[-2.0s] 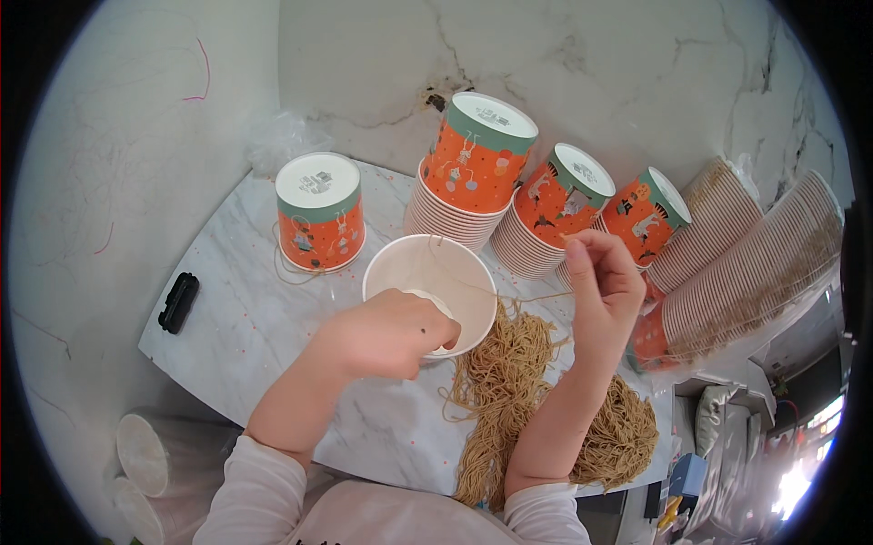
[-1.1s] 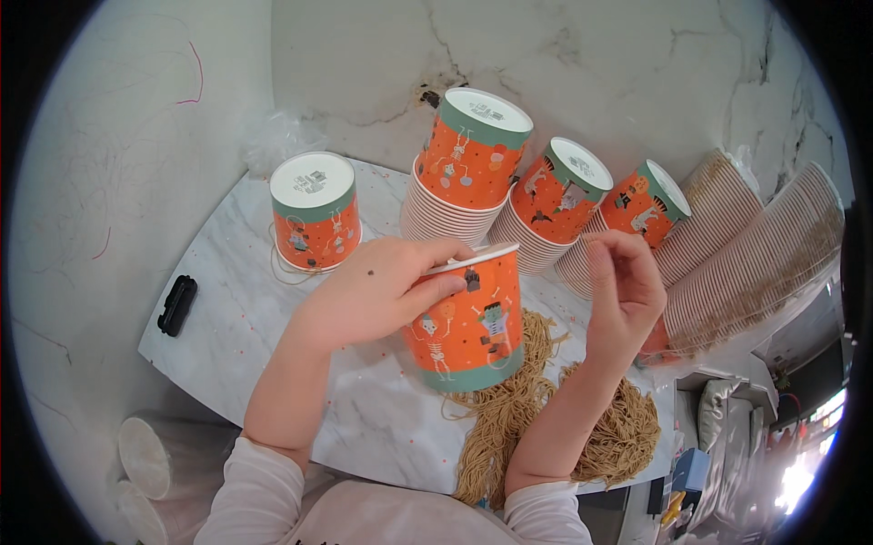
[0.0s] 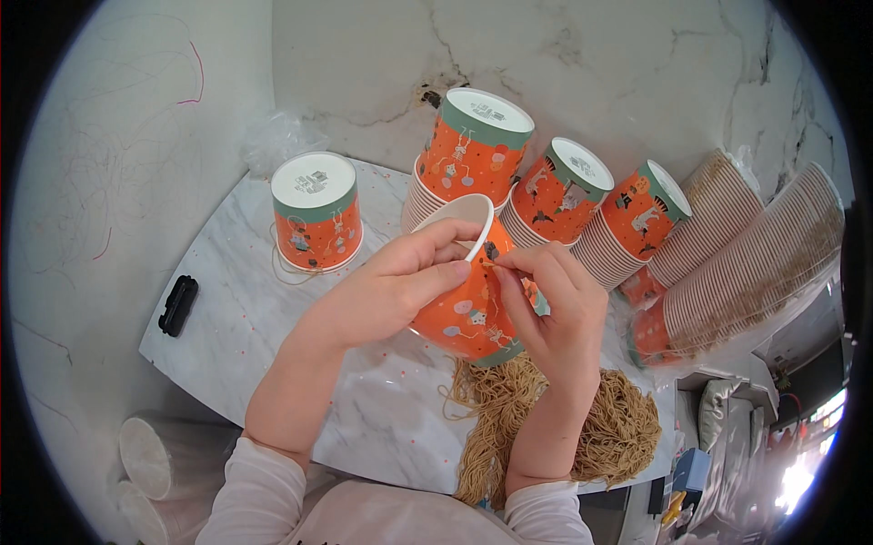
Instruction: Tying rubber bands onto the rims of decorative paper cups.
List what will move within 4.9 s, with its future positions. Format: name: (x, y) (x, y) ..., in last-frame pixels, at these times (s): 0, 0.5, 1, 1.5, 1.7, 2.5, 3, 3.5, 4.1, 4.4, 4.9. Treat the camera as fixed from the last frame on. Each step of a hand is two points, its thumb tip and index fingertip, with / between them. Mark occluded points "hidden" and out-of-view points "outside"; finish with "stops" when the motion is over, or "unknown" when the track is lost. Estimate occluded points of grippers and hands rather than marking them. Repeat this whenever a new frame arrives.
orange Halloween paper cup: (471, 289) (468, 289) (460, 295) (461, 301) (465, 300) (444, 298) (436, 356) (447, 350) (457, 351) (450, 354) (433, 360)
tan rubber band string: (491, 274) (490, 275) (489, 274) (491, 273) (494, 269) (479, 265) (460, 281) (463, 277) (456, 257) (440, 266) (416, 287)
left hand: (465, 268)/(490, 235) (466, 270)/(490, 237) (472, 256)/(490, 249) (468, 259)/(484, 255) (473, 263)/(486, 255) (456, 273)/(443, 267) (453, 272)/(442, 264) (454, 275)/(453, 262) (450, 245)/(441, 260) (455, 229)/(472, 248) (448, 267)/(438, 260)
right hand: (500, 274)/(511, 265) (501, 273)/(509, 264) (500, 275)/(507, 261) (502, 276)/(506, 260) (505, 273)/(509, 257) (503, 278)/(500, 266) (470, 289)/(473, 267) (475, 287)/(478, 276) (478, 286)/(478, 276) (477, 282)/(477, 271) (458, 289)/(456, 279)

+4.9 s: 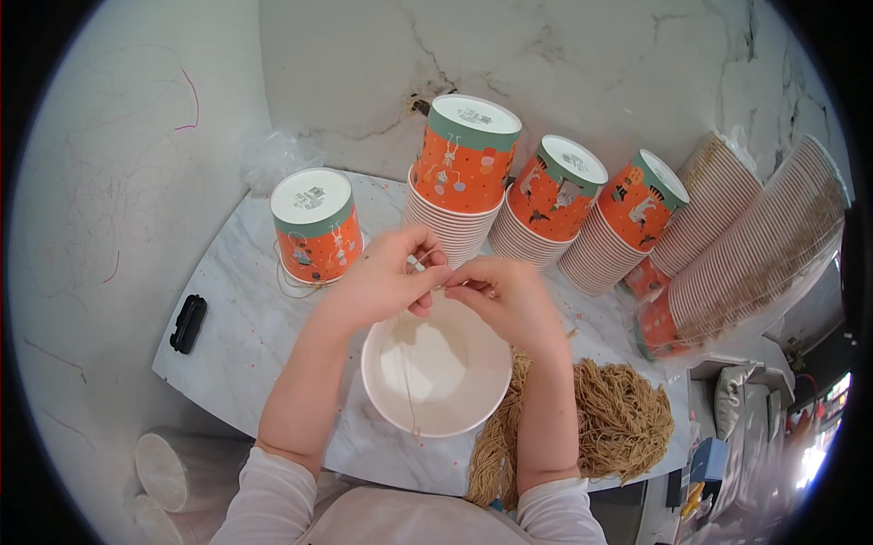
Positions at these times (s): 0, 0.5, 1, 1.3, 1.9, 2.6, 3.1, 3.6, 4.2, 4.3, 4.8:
orange Halloween paper cup: (436, 364) (431, 365) (433, 365) (436, 363) (430, 362) (425, 363) (430, 368) (425, 368) (416, 362) stops
tan rubber band string: (416, 293) (402, 301) (396, 327) (393, 339) (418, 320) (409, 306) (403, 310) stops
left hand: (446, 272)/(436, 266) (429, 280)/(418, 275) (411, 271)/(406, 258) (394, 285)/(395, 272) (424, 281)/(421, 268) (414, 277)/(410, 265) (415, 279)/(411, 270) (412, 272)/(414, 265) (409, 263)/(412, 259) (409, 263)/(410, 258) (416, 266)/(418, 262)
right hand: (457, 292)/(455, 283) (452, 280)/(455, 276) (459, 272)/(460, 267) (457, 265)/(454, 258) (448, 262)/(448, 256) (443, 268)/(441, 260) (446, 269)/(443, 262) (442, 281)/(441, 272) (436, 284)/(438, 275) (436, 282)/(439, 272) (440, 274)/(446, 270)

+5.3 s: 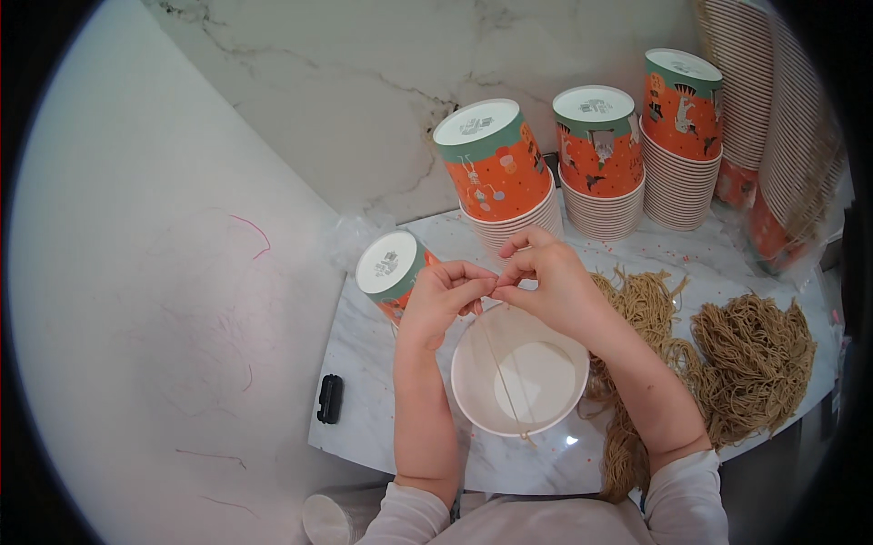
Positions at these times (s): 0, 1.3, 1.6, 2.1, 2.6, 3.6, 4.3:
orange Halloween paper cup: (520, 369) (522, 356) (523, 356) (518, 351) stops
tan rubber band string: (487, 332) (494, 319) (496, 318) (490, 315) (484, 316) (472, 324) (476, 330)
left hand: (488, 284)/(490, 280) (492, 261)/(488, 255) (490, 259)/(485, 253) (486, 258)/(480, 252) (483, 261)/(477, 252) (483, 279)/(484, 276) (468, 279)/(467, 280)
right hand: (502, 296)/(506, 283) (503, 259)/(506, 254) (503, 257)/(504, 251) (500, 259)/(501, 254) (501, 259)/(498, 259) (494, 272)/(495, 271) (493, 289)/(492, 273)

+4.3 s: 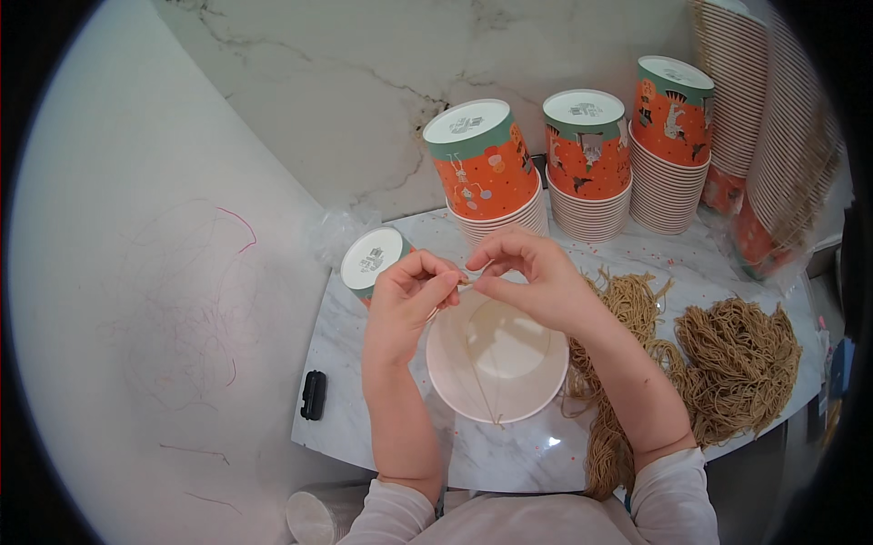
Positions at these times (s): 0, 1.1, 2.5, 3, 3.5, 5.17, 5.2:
orange Halloween paper cup: (496, 352) (487, 348) (509, 328) (499, 346) (491, 351) (472, 198) (473, 195)
tan rubber band string: (461, 327) (449, 321) (447, 304) (467, 301) (456, 311) (370, 254) (365, 255)
left hand: (453, 276)/(453, 277) (451, 277)/(452, 279) (422, 322)/(425, 295) (479, 300)/(468, 295) (455, 321)/(442, 317) (366, 254)/(376, 267) (358, 259)/(369, 266)
right hand: (478, 286)/(478, 271) (485, 280)/(482, 273) (507, 273)/(507, 267) (495, 289)/(499, 285) (479, 311)/(480, 303) (505, 258)/(545, 150) (506, 251)/(546, 150)

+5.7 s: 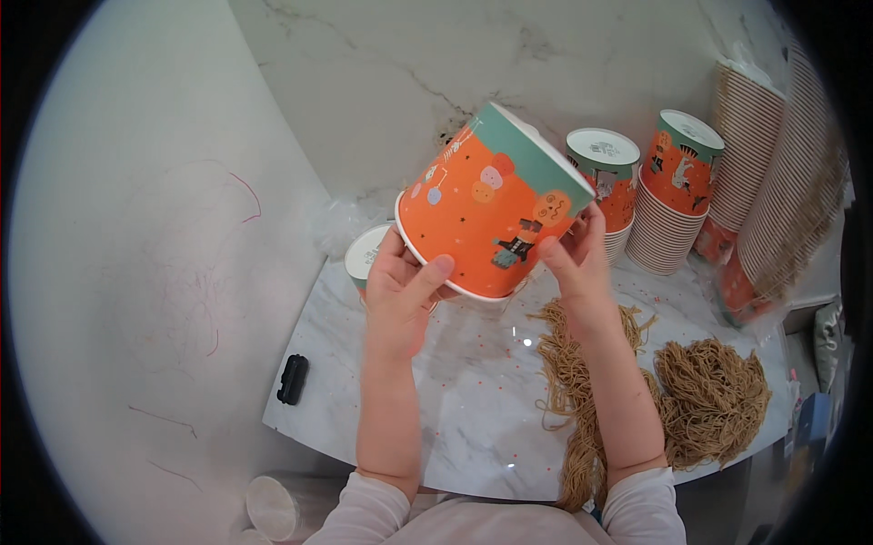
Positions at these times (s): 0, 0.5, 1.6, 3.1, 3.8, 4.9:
orange Halloween paper cup: (491, 204) (409, 229) (374, 257) (411, 269) (411, 270) (384, 250)
left hand: (449, 258)/(431, 214) (331, 255)/(349, 226) (340, 263)/(361, 269) (377, 268)/(391, 284) (377, 272)/(387, 284) (390, 268)/(389, 258)
right hand: (536, 239)/(575, 195) (444, 277)/(491, 184) (376, 279)/(416, 213) (417, 299)/(460, 240) (419, 303)/(458, 241) (499, 181)/(508, 149)

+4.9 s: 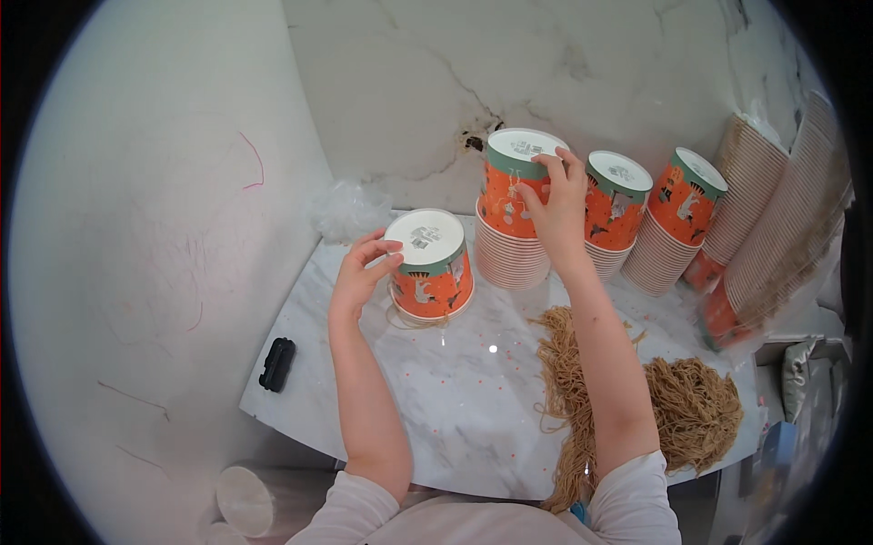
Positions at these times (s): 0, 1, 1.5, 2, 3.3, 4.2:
orange Halloween paper cup: (524, 184) (498, 117) (537, 223) (526, 224) (536, 241) (550, 246)
left hand: (400, 258)/(399, 247) (435, 236)/(422, 195) (484, 286)/(480, 239) (491, 270)/(487, 223) (494, 282)/(493, 242) (506, 309)/(511, 259)
right hand: (524, 188)/(539, 159) (563, 198)/(615, 169) (603, 236)/(605, 193) (586, 254)/(596, 204) (589, 263)/(605, 220) (600, 249)/(612, 227)

